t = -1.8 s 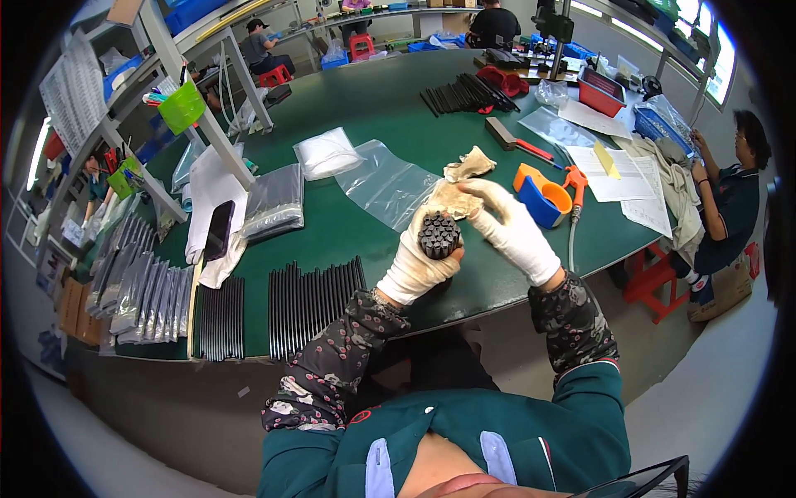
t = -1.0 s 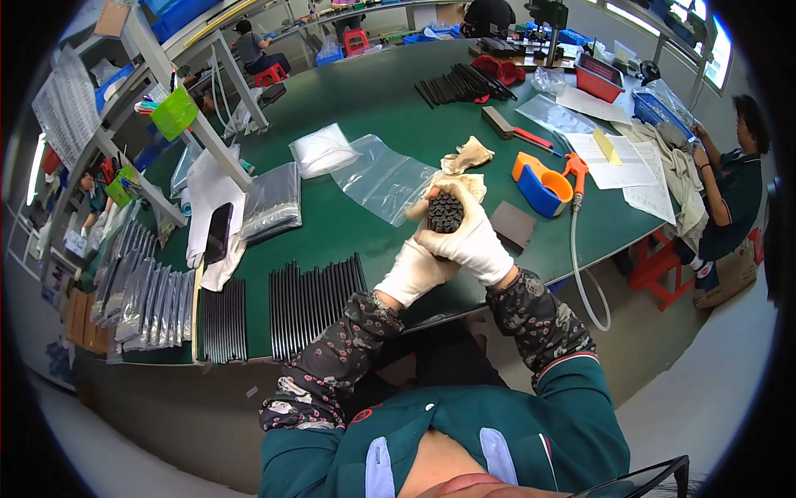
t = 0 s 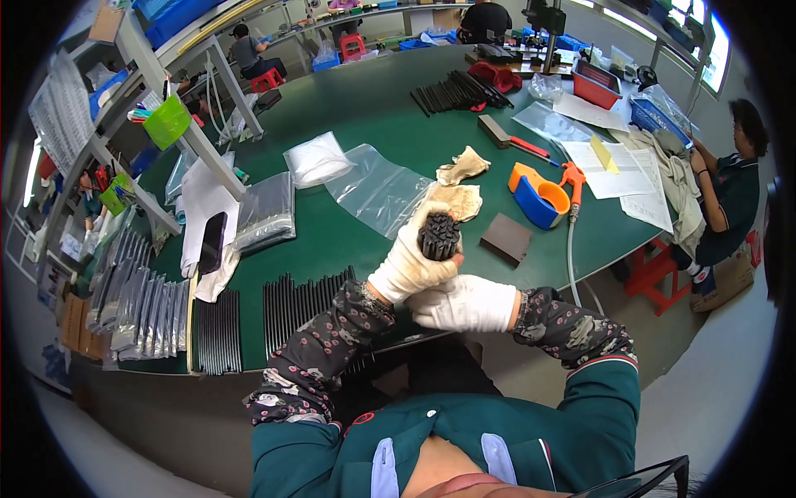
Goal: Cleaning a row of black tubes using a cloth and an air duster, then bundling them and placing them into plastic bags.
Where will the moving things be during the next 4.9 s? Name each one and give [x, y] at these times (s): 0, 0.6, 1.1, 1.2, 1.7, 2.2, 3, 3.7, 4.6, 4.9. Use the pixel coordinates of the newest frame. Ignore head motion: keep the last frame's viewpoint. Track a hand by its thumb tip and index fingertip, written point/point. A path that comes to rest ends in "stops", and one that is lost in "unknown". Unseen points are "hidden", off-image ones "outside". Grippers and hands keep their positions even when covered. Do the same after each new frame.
bundle of black tubes: [438, 243] [436, 255] [435, 248] [435, 249] [415, 240] [412, 242] [414, 251] [419, 270] [454, 287] [441, 295]
clear plastic bag: [378, 189] [378, 189] [378, 189] [378, 189] [378, 189] [378, 189] [378, 189] [378, 189] [372, 183] [423, 220]
left hand: [462, 263]/[453, 215] [456, 262]/[451, 225] [456, 267]/[445, 226] [454, 266]/[444, 226] [447, 265]/[425, 210] [451, 263]/[426, 202] [435, 236]/[426, 218] [432, 245]/[435, 221] [389, 219]/[382, 211] [388, 250]/[389, 247]
right hand: [432, 315]/[431, 310] [402, 232]/[399, 230] [443, 238]/[432, 226] [447, 270]/[427, 242] [397, 286]/[399, 253] [391, 281]/[391, 240] [411, 324]/[406, 303] [424, 351]/[399, 321] [463, 357]/[446, 337] [448, 359]/[434, 343]

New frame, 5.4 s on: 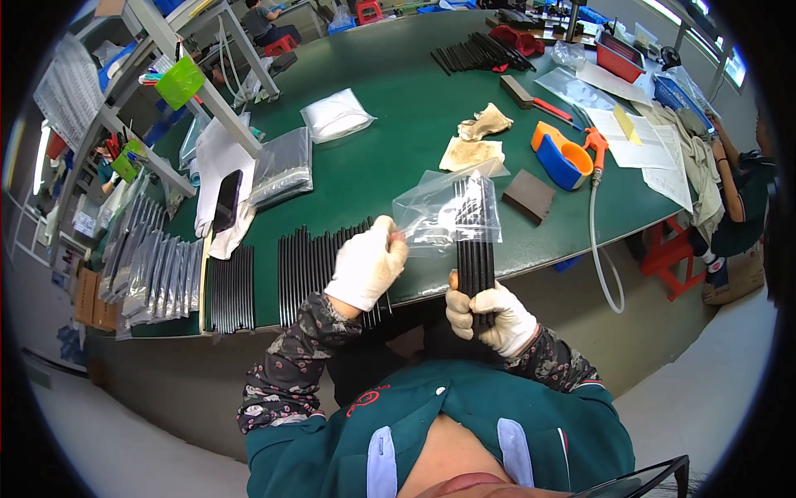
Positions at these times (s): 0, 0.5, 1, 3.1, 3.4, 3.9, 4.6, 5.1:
bundle of black tubes: [475, 249] [492, 212] [451, 230] [410, 224] stops
bundle of black tubes: [317, 270] [317, 270] [317, 270] [344, 294] [371, 296] [404, 271] [364, 174] [377, 189]
clear plastic bag: [449, 209] [467, 206] [449, 235] [414, 230] stops
left hand: [402, 238]/[393, 237] [457, 302]/[455, 304] [451, 291]/[448, 285] [305, 332]/[319, 280] [338, 327]/[379, 292] [421, 303]/[432, 292] [387, 198]/[379, 165] [388, 200]/[388, 175]
right hand: [477, 305]/[452, 283] [498, 257]/[470, 241] [457, 260]/[465, 221] [445, 316]/[456, 337] [424, 316]/[413, 322] [438, 320]/[433, 312] [335, 186]/[321, 168] [345, 194]/[325, 177]

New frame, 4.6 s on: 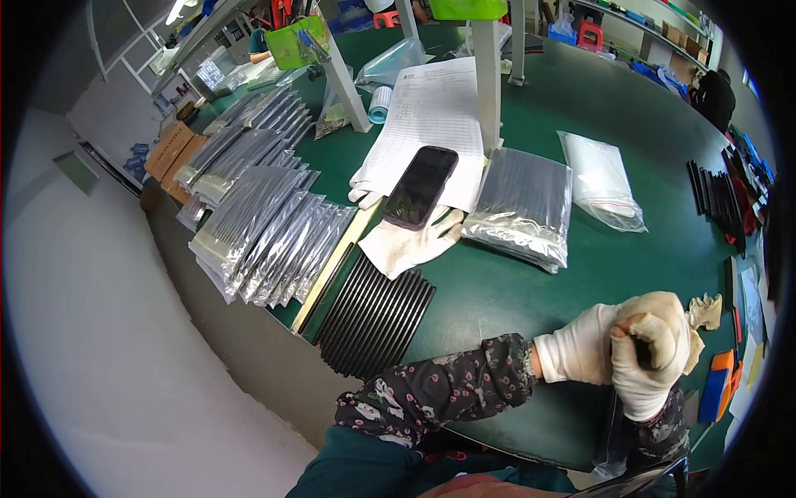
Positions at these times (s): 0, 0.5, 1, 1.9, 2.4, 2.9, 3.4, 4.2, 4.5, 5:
bundle of black tubes: [643, 352] [640, 381] [628, 391] [629, 335] [615, 376] [620, 336] [604, 350] [603, 347] [612, 343] [602, 342]
left hand: [627, 371]/[646, 330] [630, 381]/[646, 351] [616, 396]/[641, 363] [617, 364]/[637, 328] [605, 395]/[626, 370] [611, 351]/[612, 324] [604, 353]/[603, 319] [600, 348]/[592, 306] [600, 348]/[594, 302] [592, 430]/[617, 286]
right hand: [610, 336]/[628, 322] [613, 356]/[629, 349] [598, 365]/[619, 358] [604, 352]/[660, 269] [589, 418]/[663, 351] [616, 350]/[644, 345] [607, 332]/[602, 325] [572, 387]/[609, 344] [594, 381]/[631, 342] [566, 357]/[595, 317]

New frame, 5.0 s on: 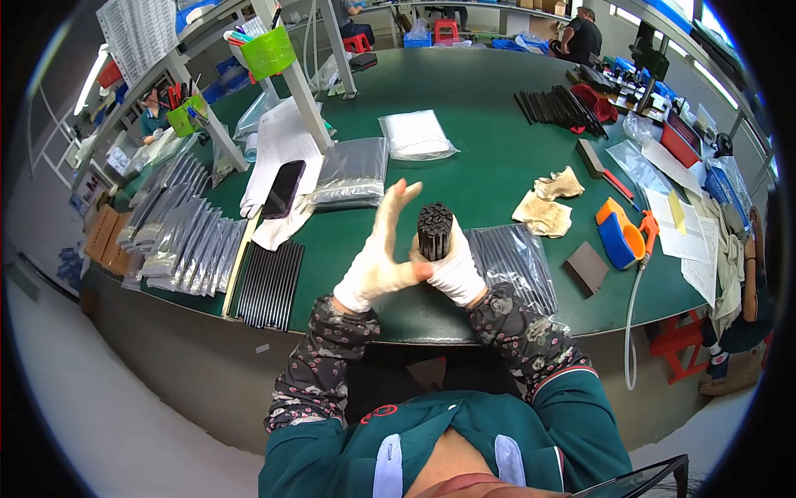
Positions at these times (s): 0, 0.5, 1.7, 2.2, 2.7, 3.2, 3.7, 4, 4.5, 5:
bundle of black tubes: [434, 233] [429, 222] [468, 266] [442, 256] [448, 265] [454, 253] [407, 257] [449, 310] [565, 366] [537, 338]
clear plastic bag: [514, 266] [514, 266] [514, 266] [514, 266] [514, 266] [514, 266] [514, 266] [514, 266] [526, 285] [530, 276]
left hand: [435, 280]/[399, 181] [457, 233]/[434, 188] [482, 284]/[471, 254] [469, 272]/[453, 230] [467, 283]/[446, 239] [468, 293]/[456, 257] [420, 240]/[399, 212] [452, 262]/[442, 242] [522, 321]/[527, 308] [549, 312]/[554, 307]
right hand: [407, 253]/[420, 218] [403, 266]/[410, 232] [492, 312]/[486, 308] [423, 286]/[434, 200] [423, 236]/[419, 243] [421, 273]/[436, 213] [415, 301]/[418, 265] [454, 381]/[442, 351] [550, 428]/[545, 393] [532, 379]/[523, 364]

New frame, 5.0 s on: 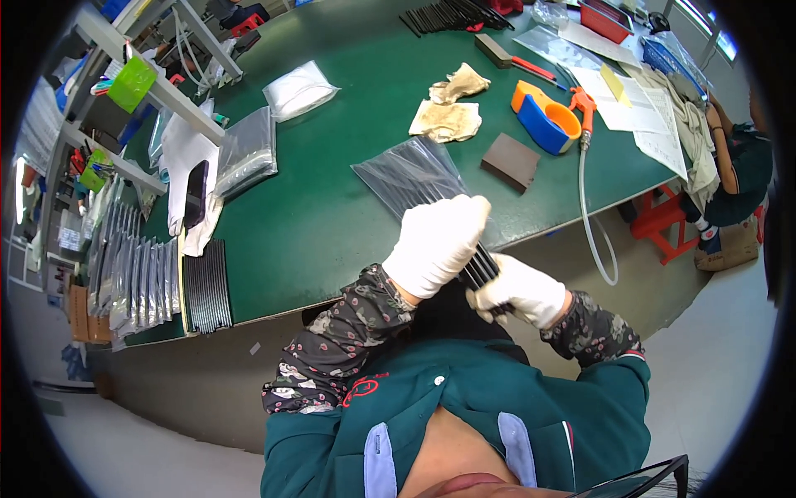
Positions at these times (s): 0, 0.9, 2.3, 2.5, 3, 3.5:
bundle of black tubes: [470, 255] [417, 214] [421, 230] stops
clear plastic bag: [418, 189] [419, 217] [427, 235] stops
left hand: [474, 222]/[477, 215] [419, 292]/[423, 274] [426, 291]/[413, 229] [382, 272]/[367, 227] [374, 266]/[367, 234] [361, 255]/[363, 230]
right hand: [477, 303]/[466, 287] [417, 288]/[395, 251] [453, 317]/[430, 274] [452, 320]/[435, 270] [447, 317]/[437, 262] [438, 336]/[414, 297]

